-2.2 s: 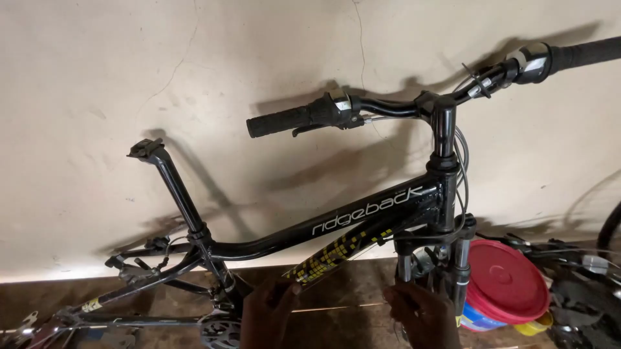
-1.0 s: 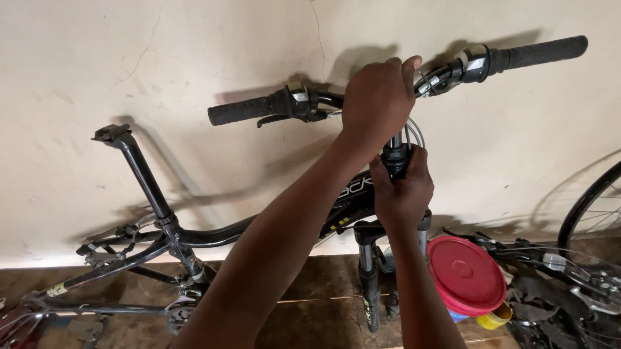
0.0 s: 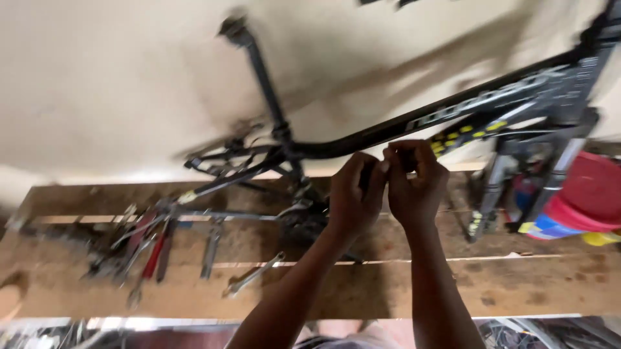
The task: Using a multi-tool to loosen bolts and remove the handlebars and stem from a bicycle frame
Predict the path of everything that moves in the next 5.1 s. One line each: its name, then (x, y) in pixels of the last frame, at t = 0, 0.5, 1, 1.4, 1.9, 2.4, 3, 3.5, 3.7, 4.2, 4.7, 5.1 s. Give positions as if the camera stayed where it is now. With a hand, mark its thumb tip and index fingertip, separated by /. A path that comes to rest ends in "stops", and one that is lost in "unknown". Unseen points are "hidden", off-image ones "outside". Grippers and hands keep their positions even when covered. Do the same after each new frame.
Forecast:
black folding multi-tool: hidden hidden hidden (91, 232) (131, 228) (116, 225) (113, 218) (181, 226) (224, 237) (334, 280) (404, 264) (535, 204)
left hand: (384, 164)/(381, 171) (259, 234)/(259, 237) (160, 244)/(156, 244) (110, 249)/(102, 247) (121, 238)/(118, 234) (111, 230)/(107, 231) (62, 208)/(84, 196) (155, 235)/(164, 221) (202, 247)/(207, 226) (324, 277)/(316, 269) (392, 241)/(403, 236) (532, 164)/(519, 151)
right hand: (390, 147)/(392, 151) (266, 243)/(260, 229) (169, 249)/(171, 247) (118, 249)/(126, 239) (125, 222)/(130, 213) (124, 217)/(130, 209) (107, 202)/(112, 204) (176, 231)/(182, 216) (219, 242)/(227, 225) (324, 296)/(323, 266) (399, 265)/(393, 250) (526, 206)/(508, 182)

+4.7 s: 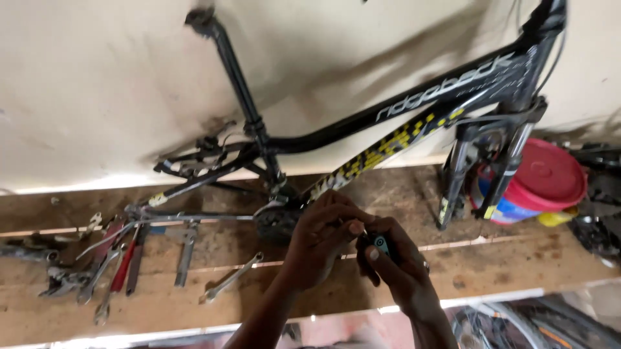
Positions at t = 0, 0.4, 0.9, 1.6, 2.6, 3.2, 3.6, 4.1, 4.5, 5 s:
black Ridgeback bicycle frame with fork and handlebars: (378, 116) (378, 116) (349, 124) (355, 154) (340, 158) (345, 164) (347, 162) (346, 161) (352, 160) (347, 159)
black folding multi-tool: (374, 246) (489, 183) (543, 157) outside outside outside outside outside outside outside
left hand: (360, 223)/(371, 218) (481, 141)/(471, 131) outside outside outside outside outside outside outside outside
right hand: (369, 248)/(363, 234) (482, 185)/(465, 164) (529, 158)/(516, 143) outside outside outside outside outside outside outside

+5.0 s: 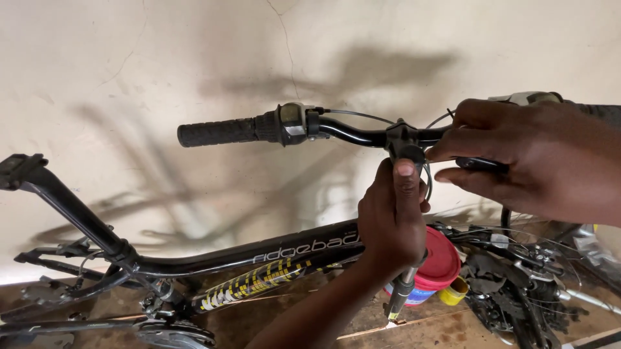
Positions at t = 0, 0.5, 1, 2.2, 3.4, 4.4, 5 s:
black Ridgeback bicycle frame with fork and handlebars: (256, 259) (247, 263) (242, 247) (267, 217) (264, 202) (261, 193) (264, 191)
black folding multi-tool: (482, 165) (457, 171) (460, 154) (487, 171) (446, 154) (439, 151) (439, 142)
left hand: (400, 165)/(420, 184) (393, 169)/(417, 189) (379, 158)/(410, 186) (440, 169)/(434, 154) (415, 151)/(409, 91) (406, 166)/(417, 88) (405, 143)/(417, 94)
right hand: (452, 177)/(435, 164) (424, 164)/(433, 155) (432, 153)/(438, 131) (489, 157)/(475, 144) (448, 158)/(461, 137) (445, 149)/(454, 129) (421, 136)/(445, 129)

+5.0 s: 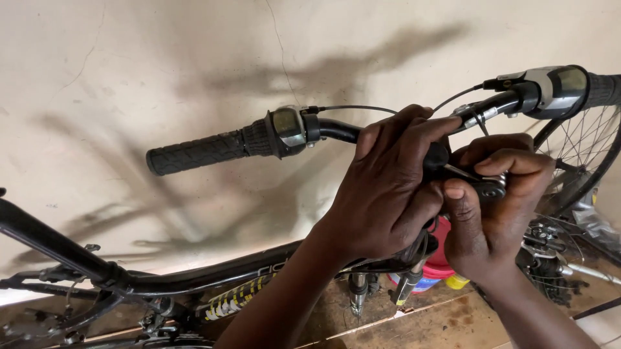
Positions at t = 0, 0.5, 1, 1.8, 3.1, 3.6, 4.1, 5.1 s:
black Ridgeback bicycle frame with fork and handlebars: (260, 269) (256, 272) (252, 283) (263, 313) (273, 247) (274, 226) stops
black folding multi-tool: (484, 187) (484, 192) (481, 208) (497, 238) (427, 235) (410, 219) (419, 237) (406, 312)
small black stem cap: (437, 155) (437, 155) (437, 155) hidden (381, 118) hidden hidden (376, 292)
left hand: (438, 190)/(452, 124) (447, 207)/(452, 131) (451, 215)/(454, 128) (493, 199)/(490, 189) (374, 128)/(401, 119) (322, 165)/(344, 169) (358, 237)/(375, 232) (370, 281)/(376, 271)
right hand: (460, 181)/(490, 169) (459, 189)/(480, 173) (460, 195)/(471, 195) (482, 231)/(480, 222) (400, 223)/(420, 224) (385, 209)/(407, 211) (394, 223)/(413, 230) (385, 304)/(388, 289)

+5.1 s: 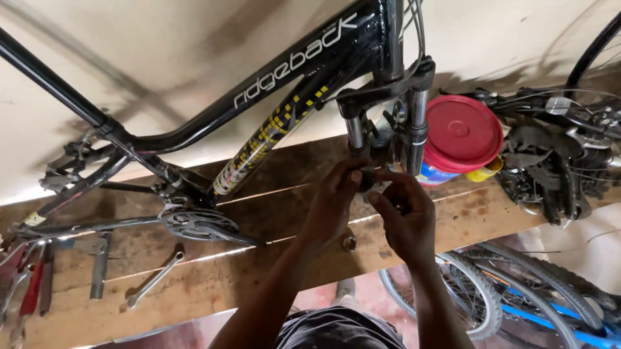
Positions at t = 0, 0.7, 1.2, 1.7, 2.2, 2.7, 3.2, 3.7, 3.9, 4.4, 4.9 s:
black Ridgeback bicycle frame with fork and handlebars: (238, 101) (238, 101) (238, 101) (238, 101) (238, 101) (238, 101) (247, 112) (170, 138) (152, 141) (149, 135) (141, 131)
black folding multi-tool: (396, 202) hidden hidden (425, 265) (435, 235) (449, 196) (404, 181) hidden hidden hidden hidden
small black stem cap: (366, 181) (424, 210) (444, 202) stops
metal ring nut: (349, 243) (349, 243) (349, 244) (403, 241) (484, 207) (481, 208) stops
left hand: (356, 170)/(367, 159) (355, 244)/(345, 232) (351, 256)/(345, 238) (412, 252)/(405, 234) (363, 246)/(360, 244) (223, 174)/(220, 173) (195, 146)/(209, 126) (112, 166)/(130, 144) (97, 171)/(118, 147) (94, 166)/(110, 165) (164, 165)/(162, 172)
right hand: (373, 193)/(379, 178) (419, 214)/(424, 207) (441, 207)/(455, 196) (407, 235)/(405, 229) (490, 205)/(491, 203) (444, 148)/(449, 139) (396, 142)/(425, 144) (349, 178)/(381, 182) (329, 180)/(362, 175) (328, 173)/(354, 168) (323, 169)/(342, 162)

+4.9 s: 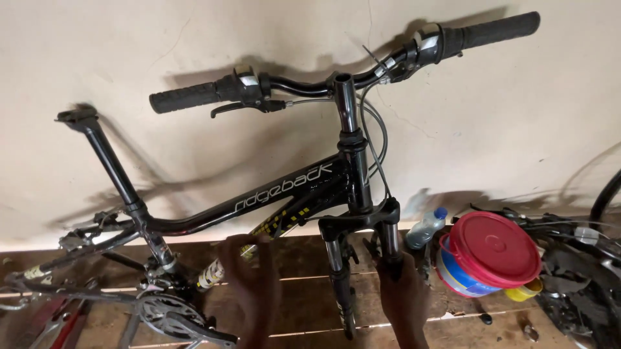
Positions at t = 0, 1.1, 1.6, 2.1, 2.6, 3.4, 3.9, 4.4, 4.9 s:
black folding multi-tool: hidden (380, 296) (372, 292) (367, 300) (351, 317) (366, 307) (365, 312) (369, 319) (355, 303)
left hand: (261, 238)/(257, 243) (380, 313)/(380, 311) (372, 310)/(370, 308) (365, 307)/(365, 313) (354, 289)/(377, 299) (371, 309)/(376, 288) (371, 307)/(376, 283) (369, 314)/(375, 319) (349, 298)/(361, 308)
right hand: (378, 262)/(394, 258) (395, 300)/(395, 273) (378, 312)/(384, 268) (385, 300)/(379, 273) (359, 309)/(356, 294) (386, 287)/(376, 292) (382, 287)/(371, 281) (385, 284)/(380, 287) (404, 269)/(373, 276)

